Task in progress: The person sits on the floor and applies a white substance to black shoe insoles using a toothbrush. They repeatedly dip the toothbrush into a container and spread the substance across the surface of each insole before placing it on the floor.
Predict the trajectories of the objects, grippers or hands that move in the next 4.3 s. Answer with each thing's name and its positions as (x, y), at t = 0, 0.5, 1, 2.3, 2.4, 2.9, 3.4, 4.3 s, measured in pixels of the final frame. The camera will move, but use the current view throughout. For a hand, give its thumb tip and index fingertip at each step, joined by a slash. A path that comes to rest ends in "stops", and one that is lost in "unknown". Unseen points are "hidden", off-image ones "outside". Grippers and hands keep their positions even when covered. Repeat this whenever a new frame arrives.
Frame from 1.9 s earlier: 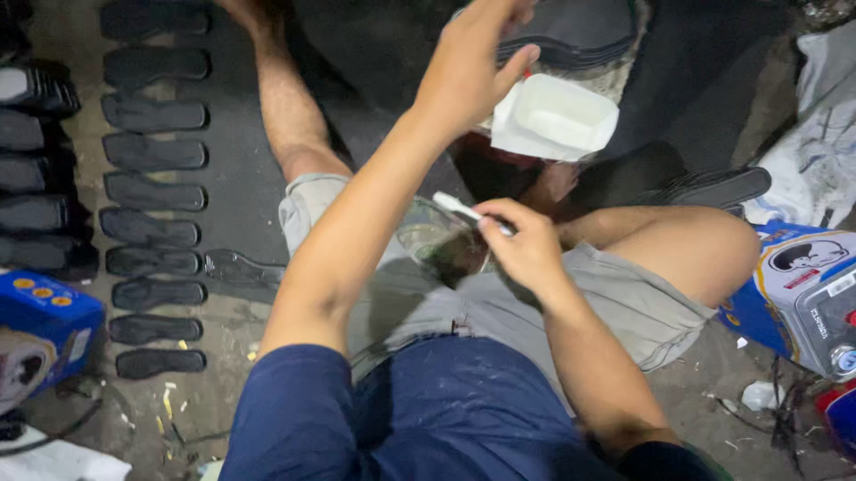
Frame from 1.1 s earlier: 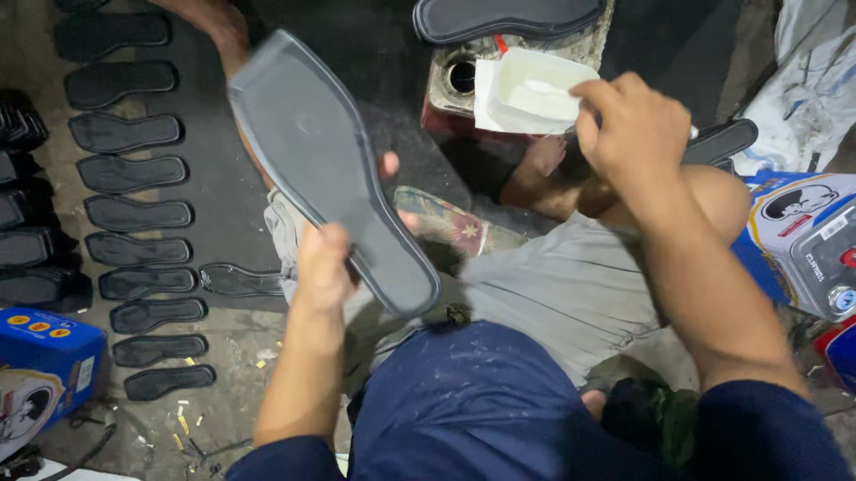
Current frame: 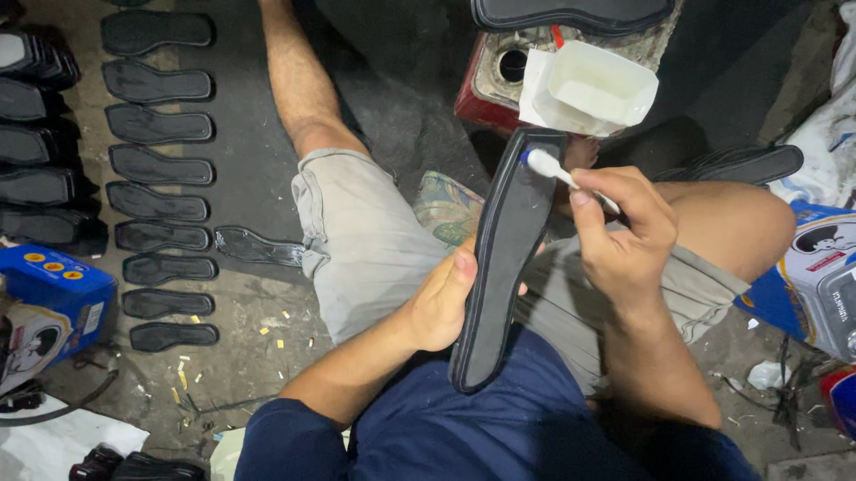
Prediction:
white toothbrush: (578, 186) (563, 206) (548, 220) (531, 275) (544, 250) (533, 262) (523, 288) (520, 314)
black shoe insole: (506, 257) (503, 255) (495, 247) (481, 206) (484, 212) (482, 212) (474, 207) (468, 200)
left hand: (463, 252)/(531, 236) (460, 249)/(525, 237) (452, 237)/(516, 226) (430, 207)/(494, 184) (436, 214)/(494, 181) (431, 210)/(496, 190) (417, 195)/(498, 188) (420, 184)/(496, 171)
right hand: (580, 191)/(582, 181) (568, 213)/(565, 199) (556, 222)/(551, 212) (539, 270)/(537, 258) (549, 254)/(548, 241) (539, 262)/(538, 254) (527, 293)/(527, 279) (525, 312)/(522, 307)

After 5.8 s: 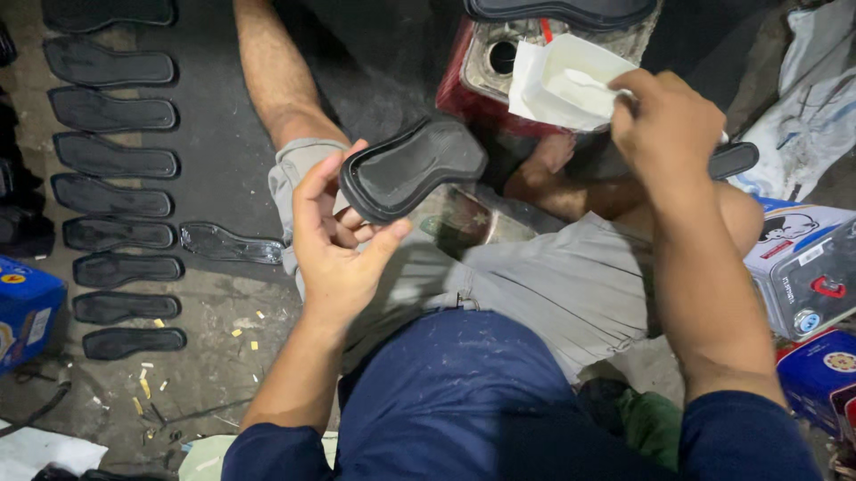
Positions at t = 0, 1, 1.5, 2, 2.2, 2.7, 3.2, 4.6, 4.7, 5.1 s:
white toothbrush: (626, 96) (515, 225) (519, 229) (520, 240) (523, 241) (518, 170) (502, 142) (498, 203) (497, 207) (493, 242)
black shoe insole: (412, 166) (469, 160) (468, 196) (481, 234) (480, 238) (432, 224) (436, 238) (434, 228) (433, 224) (430, 217)
left hand: (406, 226)/(344, 156) (468, 272)/(436, 225) (462, 280)/(436, 208) (456, 300)/(438, 199) (454, 298)/(447, 187) (374, 154)/(417, 79) (383, 140)/(438, 69) (361, 116)/(416, 57) (356, 115)/(408, 54) (353, 117)/(399, 59)
right hand: (624, 101)/(617, 91) (520, 228)/(523, 213) (522, 234)/(523, 222) (528, 242)/(529, 230) (533, 243)/(529, 229) (533, 179)/(532, 168) (520, 156)/(515, 137) (511, 208)/(502, 194) (508, 212)/(501, 198) (512, 251)/(502, 238)

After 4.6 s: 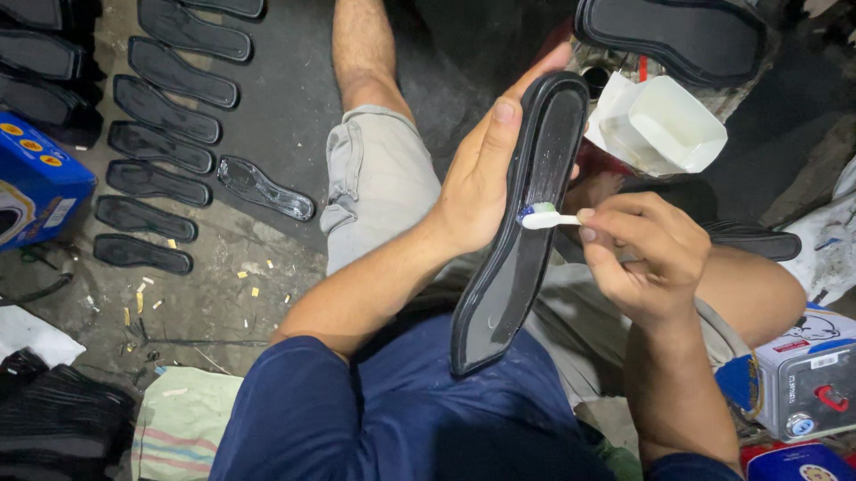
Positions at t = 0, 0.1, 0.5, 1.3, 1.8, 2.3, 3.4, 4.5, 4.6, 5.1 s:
white toothbrush: (580, 220) (578, 224) (559, 255) (733, 165) (591, 229) (585, 232) (575, 259) (789, 259) (798, 256) (795, 240)
black shoe insole: (524, 224) (523, 221) (518, 215) (498, 197) (562, 179) (560, 178) (564, 178) (585, 262) (585, 264) (611, 220)
left hand: (502, 101)/(558, 64) (497, 99)/(551, 59) (486, 101)/(536, 62) (458, 181)/(527, 203) (509, 204)/(548, 171) (514, 211)/(551, 172) (519, 195)/(560, 162) (527, 207)/(581, 270) (525, 201)/(582, 265) (501, 271)/(502, 155)
right hand: (589, 228)/(590, 212) (585, 231)/(587, 215) (573, 269)/(572, 254) (732, 179)/(731, 169) (595, 240)/(599, 225) (588, 239)/(595, 228) (582, 262)/(588, 252) (690, 283)/(709, 187) (693, 278)/(711, 191) (731, 241)/(738, 184)

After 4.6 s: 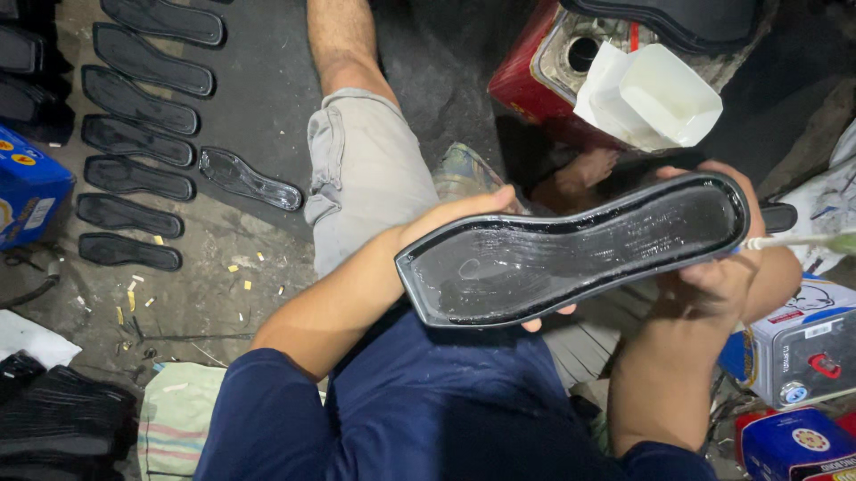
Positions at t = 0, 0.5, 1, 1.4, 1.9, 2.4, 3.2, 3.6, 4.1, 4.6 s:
white toothbrush: (800, 242) (799, 222) (734, 138) (671, 201) (585, 220) (584, 233) (588, 242) (588, 255) (593, 267) (586, 266)
black shoe insole: (575, 254) (604, 208) (501, 141) (533, 149) (574, 150) (567, 187) (560, 234) (555, 242) (560, 252) (556, 263)
left hand: (511, 190)/(571, 255) (482, 269)/(484, 143) (476, 231)/(422, 129) (496, 248)/(463, 148) (530, 288)/(514, 208) (530, 299)/(523, 202) (518, 316)/(517, 204) (513, 314)/(515, 199) (514, 311)/(520, 198) (504, 300)/(529, 193)
right hand: (688, 267)/(709, 173) (729, 225)/(739, 162) (704, 138)/(708, 119) (681, 216)/(680, 197) (592, 232)/(596, 215) (590, 240)/(599, 225) (599, 249)/(599, 231) (599, 263)/(600, 244) (606, 273)/(607, 250) (602, 273)/(598, 249)

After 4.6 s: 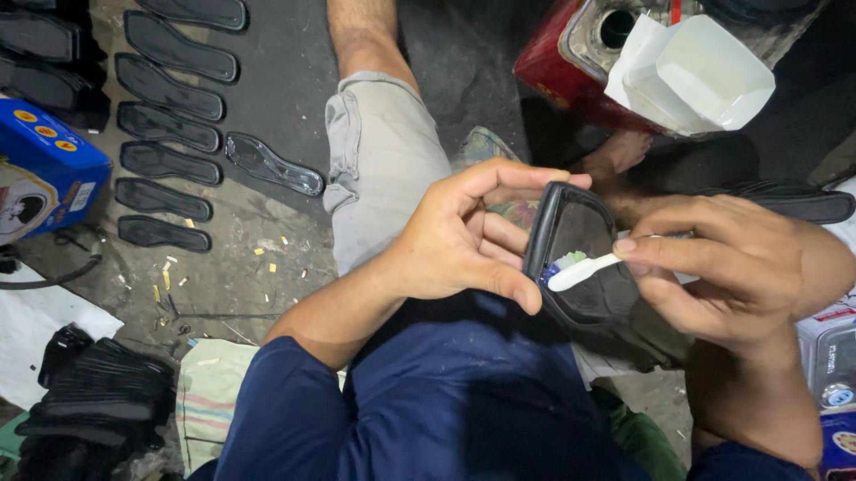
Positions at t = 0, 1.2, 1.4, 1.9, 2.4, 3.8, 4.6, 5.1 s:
white toothbrush: (615, 258) (664, 162) (599, 139) (612, 155) (603, 166) (564, 168) (824, 48) (705, 117)
black shoe insole: (583, 254) (437, 197) (270, 183) (247, 213) (249, 220) (293, 150) stops
black shoe insole: (756, 7) (756, 7) (756, 7) hidden hidden outside (492, 89) (567, 161)
left hand: (528, 291)/(557, 179) (409, 131)/(500, 141) (289, 155)/(370, 118) (247, 194)/(262, 189) (248, 201)/(270, 204) outside (442, 60)/(531, 88) (529, 126)/(587, 156)
right hand: (633, 265)/(630, 240) (666, 165)/(672, 154) (605, 151)/(604, 144) (608, 152)/(608, 145) (601, 162)/(599, 153) (576, 172)/(567, 155) (804, 46)/(824, 35) (707, 135)/(721, 113)

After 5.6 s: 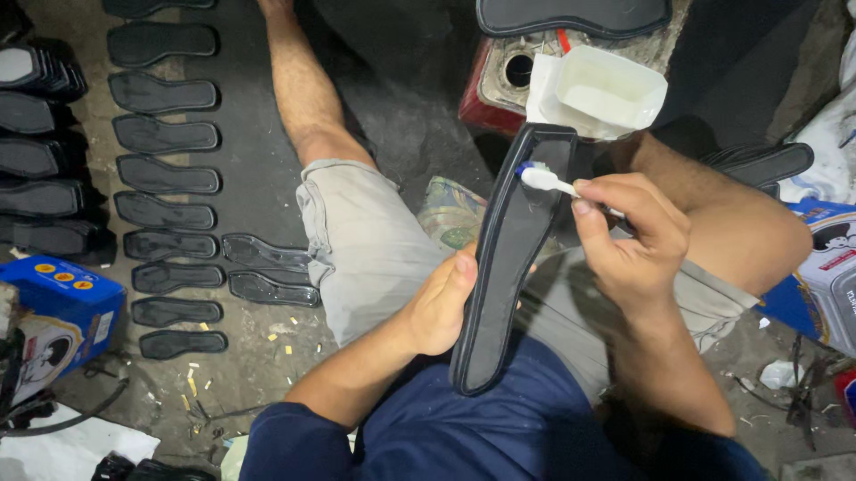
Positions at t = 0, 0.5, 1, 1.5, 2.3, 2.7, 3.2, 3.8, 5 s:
white toothbrush: (575, 192) (557, 216) (539, 240) (528, 260) (668, 124) (635, 177) (557, 209) (554, 236) (538, 268)
black shoe insole: (506, 257) (505, 246) (496, 227) (485, 209) (467, 222) (471, 182) (510, 194) (512, 178) (513, 195)
left hand: (462, 256)/(524, 254) (456, 249)/(523, 255) (446, 235)/(509, 221) (435, 219)/(500, 202) (430, 222)/(471, 210) (425, 219)/(482, 216) (458, 219)/(504, 180) (465, 215)/(503, 172) (463, 184)/(526, 212)
right hand: (583, 200)/(587, 188) (566, 219)/(563, 208) (548, 240)/(548, 231) (535, 262)/(536, 250) (642, 122)/(643, 108) (643, 196)/(645, 185) (560, 213)/(562, 203) (561, 236)/(563, 227) (548, 261)/(545, 248)

